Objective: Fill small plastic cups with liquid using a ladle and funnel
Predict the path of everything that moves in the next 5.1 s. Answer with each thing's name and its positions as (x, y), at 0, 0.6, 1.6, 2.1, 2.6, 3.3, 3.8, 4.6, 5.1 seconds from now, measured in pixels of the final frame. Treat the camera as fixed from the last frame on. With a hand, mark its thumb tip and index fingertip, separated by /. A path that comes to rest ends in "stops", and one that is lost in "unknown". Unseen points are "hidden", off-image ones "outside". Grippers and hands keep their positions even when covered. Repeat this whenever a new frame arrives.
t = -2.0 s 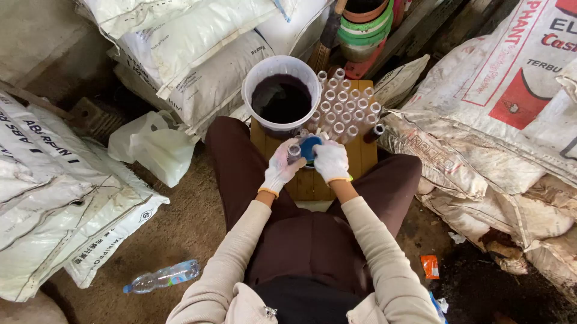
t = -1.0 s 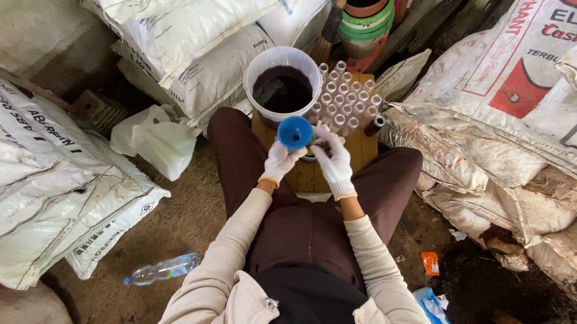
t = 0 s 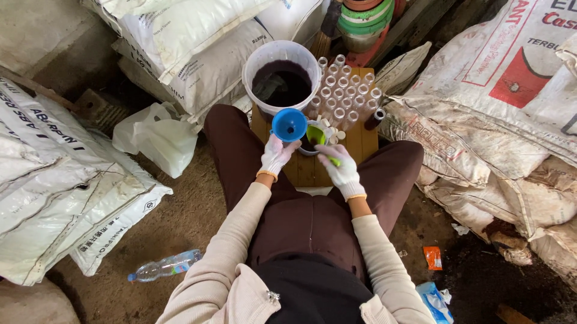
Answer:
blue plastic funnel: (289, 124) (288, 124) (302, 121) (303, 124) (301, 128) (302, 130) (296, 124) (304, 125) (302, 126)
green plastic ladle: (322, 142) (321, 145) (334, 138) (352, 117) (333, 121) (322, 124) (330, 131) (327, 118) (319, 119)
right hand: (318, 158)/(316, 147) (318, 159)/(318, 149) (368, 139)/(361, 136) (397, 116)/(390, 116) (360, 127)/(353, 121) (337, 141)/(332, 130) (343, 153)/(338, 142) (338, 150)/(333, 134) (335, 157)/(325, 137)

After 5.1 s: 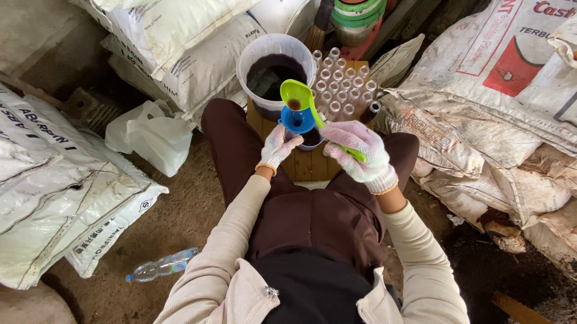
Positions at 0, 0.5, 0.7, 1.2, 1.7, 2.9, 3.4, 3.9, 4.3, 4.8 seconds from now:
green plastic ladle: (313, 109) (311, 110) (314, 109) (314, 111) (346, 109) (318, 140) (319, 141) (319, 141) (321, 140) (338, 131)
right hand: (330, 148)/(320, 128) (329, 166)/(318, 149) (331, 170)/(319, 151) (327, 178)/(314, 159) (371, 133)/(371, 124) (322, 146)/(324, 137) (322, 145)/(325, 136) (322, 145)/(325, 137) (326, 142)/(329, 136) (374, 126)/(367, 125)

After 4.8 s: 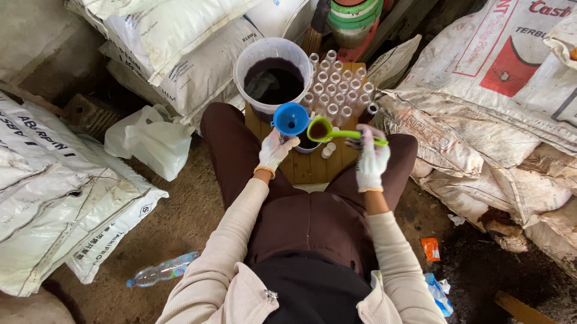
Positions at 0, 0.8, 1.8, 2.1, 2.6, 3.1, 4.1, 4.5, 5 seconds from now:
green plastic ladle: (334, 133) (329, 117) (311, 110) (315, 117) (326, 117) (316, 111) (320, 125) (320, 122) (317, 115)
right hand: (371, 128)/(364, 127) (363, 117)/(359, 116) (334, 128)/(332, 117) (337, 135)/(334, 124) (345, 137)/(343, 127) (333, 136)/(331, 126) (338, 163)/(335, 146) (339, 167)/(334, 148) (337, 175)/(330, 154)

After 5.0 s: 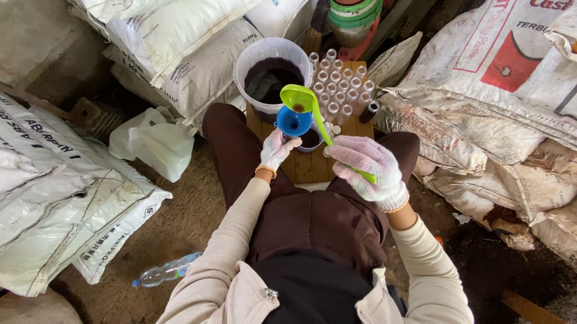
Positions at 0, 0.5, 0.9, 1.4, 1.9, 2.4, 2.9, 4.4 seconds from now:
green plastic ladle: (315, 111) (307, 112) (325, 112) (323, 134) (316, 139) stops
right hand: (335, 170)/(328, 150) (326, 181)/(315, 163) (343, 157)/(337, 139) (342, 135)/(345, 137) (332, 138)/(334, 136) stops

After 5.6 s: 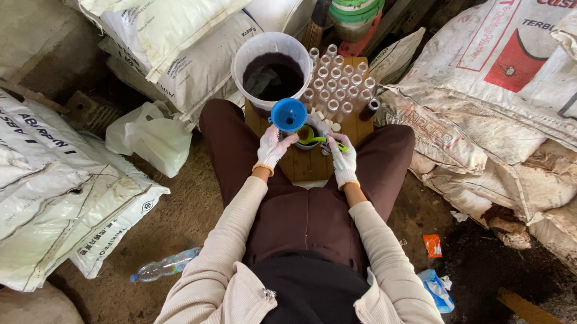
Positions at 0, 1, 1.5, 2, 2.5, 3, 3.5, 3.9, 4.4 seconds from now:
green plastic ladle: (315, 139) (321, 138) (350, 115) (328, 114) (313, 110) (304, 116) (316, 114) (311, 108) (301, 105)
right hand: (331, 135)/(332, 133) (345, 134)/(344, 133) (387, 117)/(387, 115) (348, 129)/(347, 123) (323, 139)/(321, 130) (315, 153)/(310, 142) (327, 159)/(319, 152) (322, 155)/(312, 150) (318, 158)/(309, 153)

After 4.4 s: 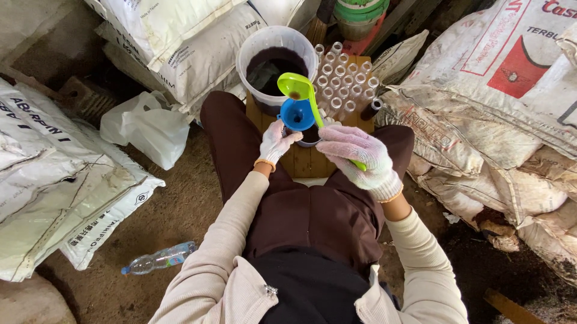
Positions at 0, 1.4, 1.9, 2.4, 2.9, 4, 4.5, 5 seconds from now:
green plastic ladle: (312, 99) (319, 138) (319, 138) (320, 138) (335, 128) (337, 114) (334, 110) (328, 107)
right hand: (326, 153)/(318, 147) (322, 138)/(324, 133) (326, 134)/(326, 131) (335, 135)/(336, 132) (362, 126)/(355, 126) (348, 142)/(345, 132) (343, 148)/(339, 137) (339, 155)/(333, 145)

